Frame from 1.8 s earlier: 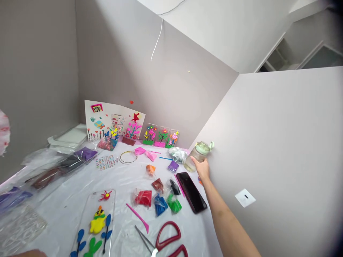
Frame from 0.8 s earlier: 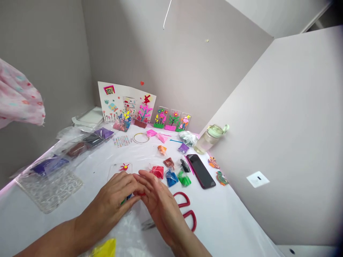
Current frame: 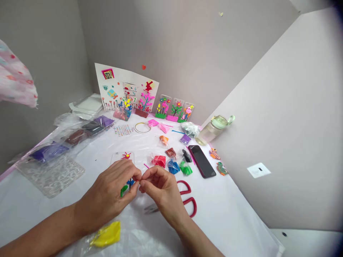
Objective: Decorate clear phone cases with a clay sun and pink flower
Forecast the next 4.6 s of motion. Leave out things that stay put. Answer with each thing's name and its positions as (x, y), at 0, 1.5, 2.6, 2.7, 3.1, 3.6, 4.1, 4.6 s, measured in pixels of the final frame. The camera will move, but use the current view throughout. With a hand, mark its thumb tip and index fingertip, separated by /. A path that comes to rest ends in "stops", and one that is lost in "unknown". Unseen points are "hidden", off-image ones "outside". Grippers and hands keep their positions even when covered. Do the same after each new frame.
left hand: (135, 179)/(137, 185) (109, 141)/(103, 157) (115, 147)/(113, 156) (113, 145)/(111, 156) (113, 145)/(111, 158) (120, 153)/(119, 150) (119, 153)/(119, 151) (116, 149)/(114, 156)
right hand: (136, 184)/(143, 181) (148, 144)/(146, 151) (142, 149)/(142, 161) (141, 150)/(140, 159) (135, 157)/(136, 156) (135, 158)/(136, 156) (138, 155)/(138, 155) (139, 153)/(141, 159)

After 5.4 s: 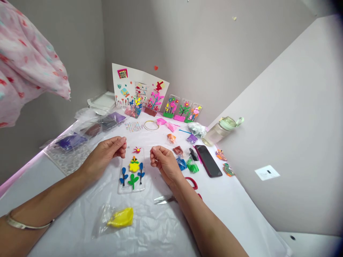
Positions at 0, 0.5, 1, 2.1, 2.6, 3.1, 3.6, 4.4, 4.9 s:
left hand: (129, 138)/(126, 150) (129, 138)/(126, 149) (130, 138)/(126, 150) (131, 139)/(126, 150) (130, 139)/(126, 150) (130, 139)/(126, 149) (129, 138)/(126, 149) (138, 149)/(132, 159) (137, 149)/(134, 156)
right hand: (151, 147)/(151, 153) (148, 148)/(149, 146) (145, 145)/(146, 141) (143, 150)/(139, 143) (143, 151)/(138, 144) (146, 150)/(141, 146) (146, 150)/(140, 150) (132, 153)/(133, 154) (136, 150)/(137, 152)

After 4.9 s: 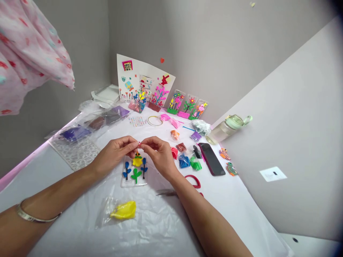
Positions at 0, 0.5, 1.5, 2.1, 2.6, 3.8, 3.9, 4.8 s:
left hand: (141, 143)/(138, 151) (138, 141)/(141, 137) (141, 147)/(140, 146) (141, 149)/(141, 148) (140, 149)/(142, 149) (138, 146)/(138, 145) (138, 146)/(138, 146) (136, 143)/(137, 141)
right hand: (140, 145)/(140, 147) (142, 145)/(142, 146) (140, 147)/(141, 151) (140, 148)/(141, 151) (140, 149)/(141, 151) (146, 148)/(144, 149) (146, 148)/(145, 148) (176, 141)/(175, 145)

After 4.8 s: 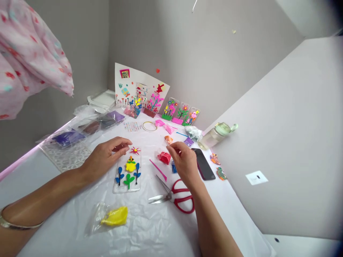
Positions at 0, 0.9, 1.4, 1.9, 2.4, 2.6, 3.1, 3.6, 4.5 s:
small bag of red clay: (165, 157) (154, 166) (154, 167) (158, 160) (164, 156) (164, 157) (157, 161) (153, 164) (163, 157)
left hand: (131, 148)/(132, 146) (141, 162)/(146, 162) (141, 164)/(146, 166) (144, 161)/(142, 168) (144, 158)/(139, 158) (142, 155)/(136, 157) (143, 159)/(143, 159) (142, 167)/(147, 162) (145, 158)/(139, 159)
right hand: (169, 146)/(168, 150) (149, 167)/(149, 156) (147, 168)/(147, 158) (154, 161)/(155, 153) (163, 157)/(162, 150) (165, 159)/(161, 151) (155, 163)/(156, 152) (150, 165)/(150, 156) (163, 157)/(160, 150)

